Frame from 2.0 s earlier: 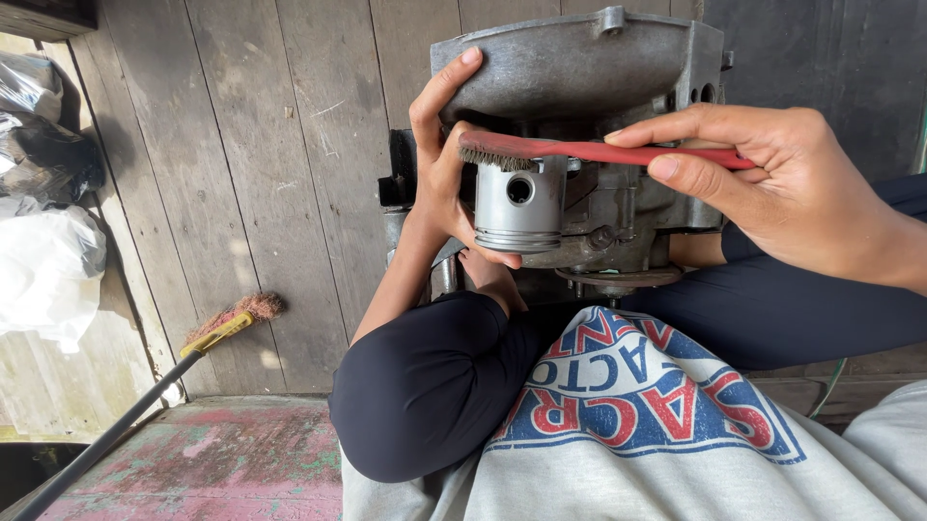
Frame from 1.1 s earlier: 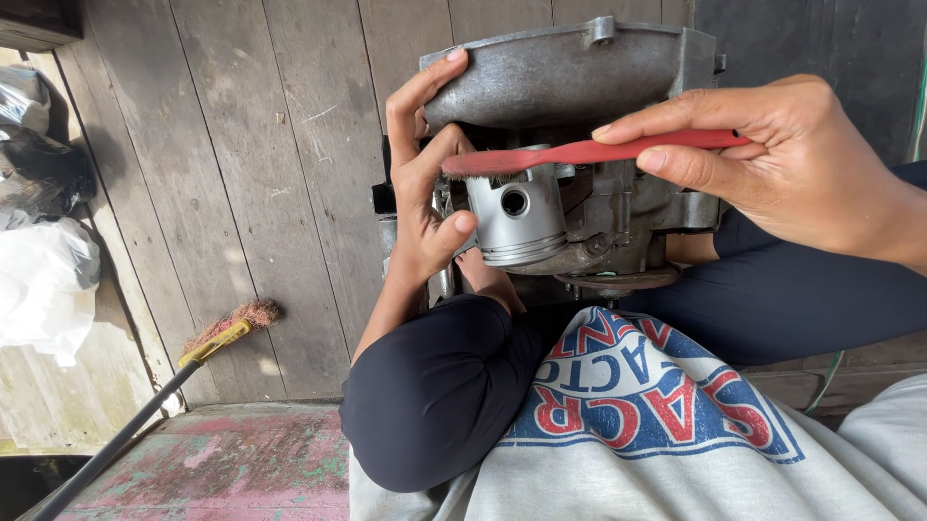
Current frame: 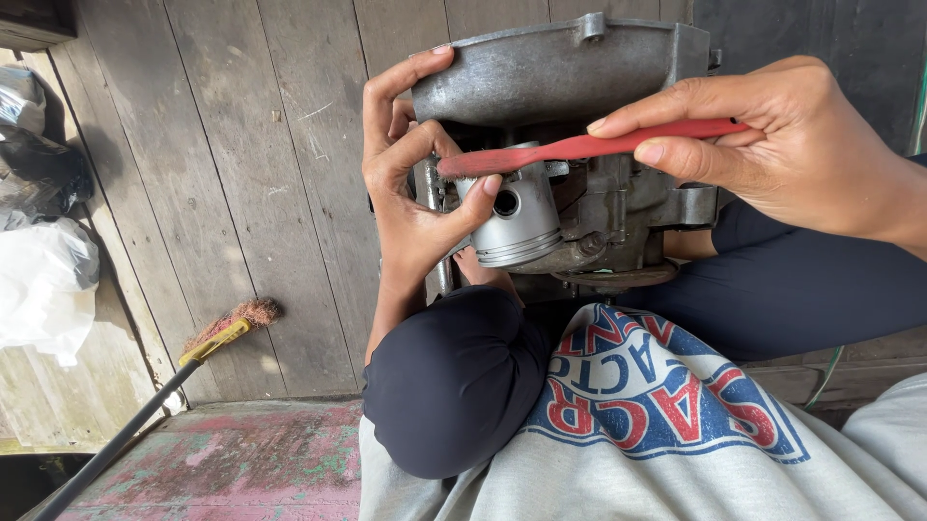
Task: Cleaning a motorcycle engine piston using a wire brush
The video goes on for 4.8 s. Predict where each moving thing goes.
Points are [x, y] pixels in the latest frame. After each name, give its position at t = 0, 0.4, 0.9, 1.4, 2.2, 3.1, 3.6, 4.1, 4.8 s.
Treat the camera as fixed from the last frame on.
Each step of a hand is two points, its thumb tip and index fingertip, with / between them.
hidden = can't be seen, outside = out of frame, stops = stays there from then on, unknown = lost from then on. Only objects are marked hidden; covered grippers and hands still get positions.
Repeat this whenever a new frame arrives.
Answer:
red wire brush: [584, 146] [583, 165] [575, 163] [582, 153] [572, 187] [576, 195] [576, 196] [602, 190] [607, 182]
silver engine piston: [511, 208] [505, 201] [501, 188] [508, 165] [521, 240] [506, 252] [500, 246] [495, 235] [493, 222]
left hand: [499, 183]/[464, 189] [496, 209]/[462, 127] [499, 214]/[498, 154] [498, 203]/[501, 138] [524, 231]/[506, 201] [508, 234]/[488, 202] [549, 339]/[496, 167] [514, 310]/[483, 166] [509, 299]/[475, 169]
right hand: [650, 167]/[611, 135] [649, 192]/[614, 154] [644, 192]/[605, 150] [653, 178]/[617, 130] [643, 195]/[591, 182] [649, 206]/[595, 193] [649, 216]/[595, 189] [666, 201]/[609, 180] [666, 191]/[606, 172]

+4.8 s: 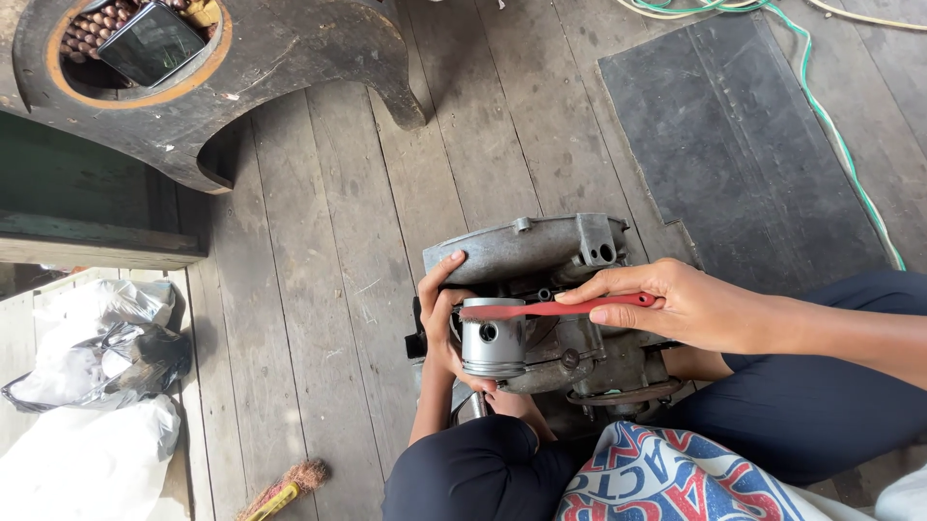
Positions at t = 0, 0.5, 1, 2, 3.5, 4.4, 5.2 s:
red wire brush: [556, 307] [556, 312] [566, 309] [570, 353] [538, 330] [529, 319] [521, 345]
right hand: [591, 309]/[557, 300] [606, 325]/[568, 310] [618, 315]/[584, 302] [609, 353]/[584, 346] [572, 318]/[551, 324] [551, 309]/[556, 309] [540, 336]/[548, 336]

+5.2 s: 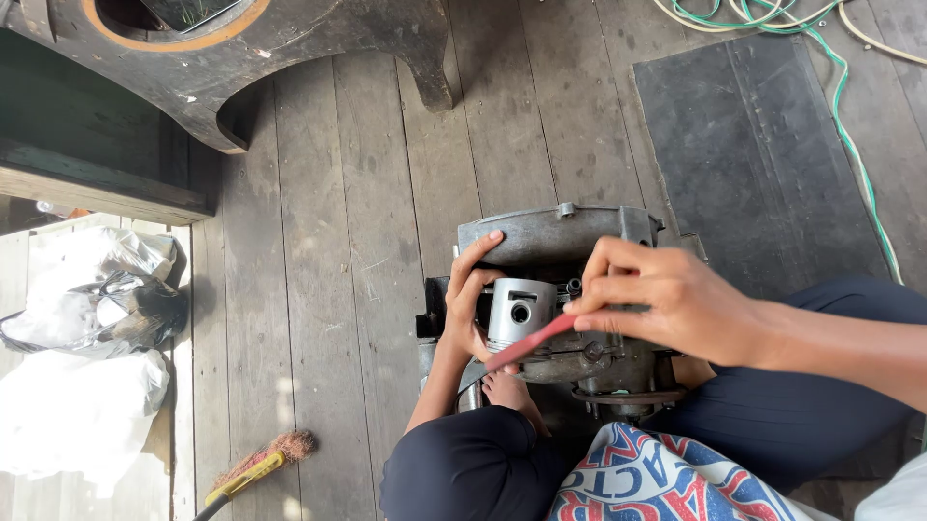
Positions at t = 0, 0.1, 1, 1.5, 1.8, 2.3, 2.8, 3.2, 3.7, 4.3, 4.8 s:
red wire brush: [559, 324] [559, 299] [570, 274] [562, 319] [561, 306] [558, 316] [559, 317] [552, 321] [560, 311] [573, 285] [559, 323]
right hand: [580, 317]/[588, 318] [584, 295]/[592, 298] [602, 285]/[597, 272] [595, 318]/[580, 303] [591, 308]/[581, 290] [589, 310]/[578, 292] [594, 310]/[583, 295] [578, 309]/[574, 303] [593, 309]/[584, 296] [605, 295]/[597, 279] [600, 311]/[590, 296]

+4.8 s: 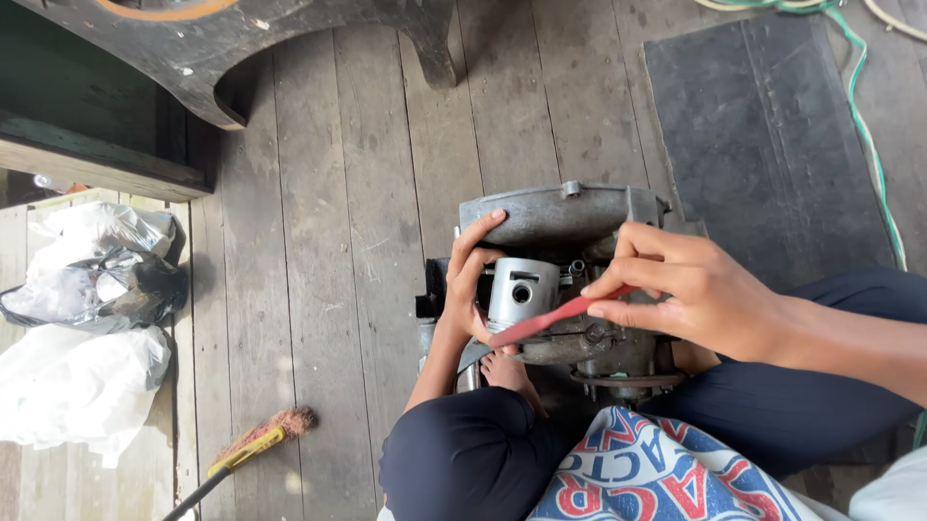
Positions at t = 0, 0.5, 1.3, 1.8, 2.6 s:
red wire brush: [566, 310] [579, 326] [602, 326] [574, 262] [618, 276]
silver engine piston: [523, 297] [514, 300] [526, 314] [527, 304] [547, 317]
left hand: [520, 355]/[505, 268] [509, 363]/[503, 267] [541, 368]/[523, 279] [523, 365]/[513, 265] [574, 364]/[547, 280]
right hand: [609, 299]/[599, 283] [612, 309]/[606, 309] [632, 305]/[602, 296] [602, 274]/[568, 255] [651, 291]/[620, 272]

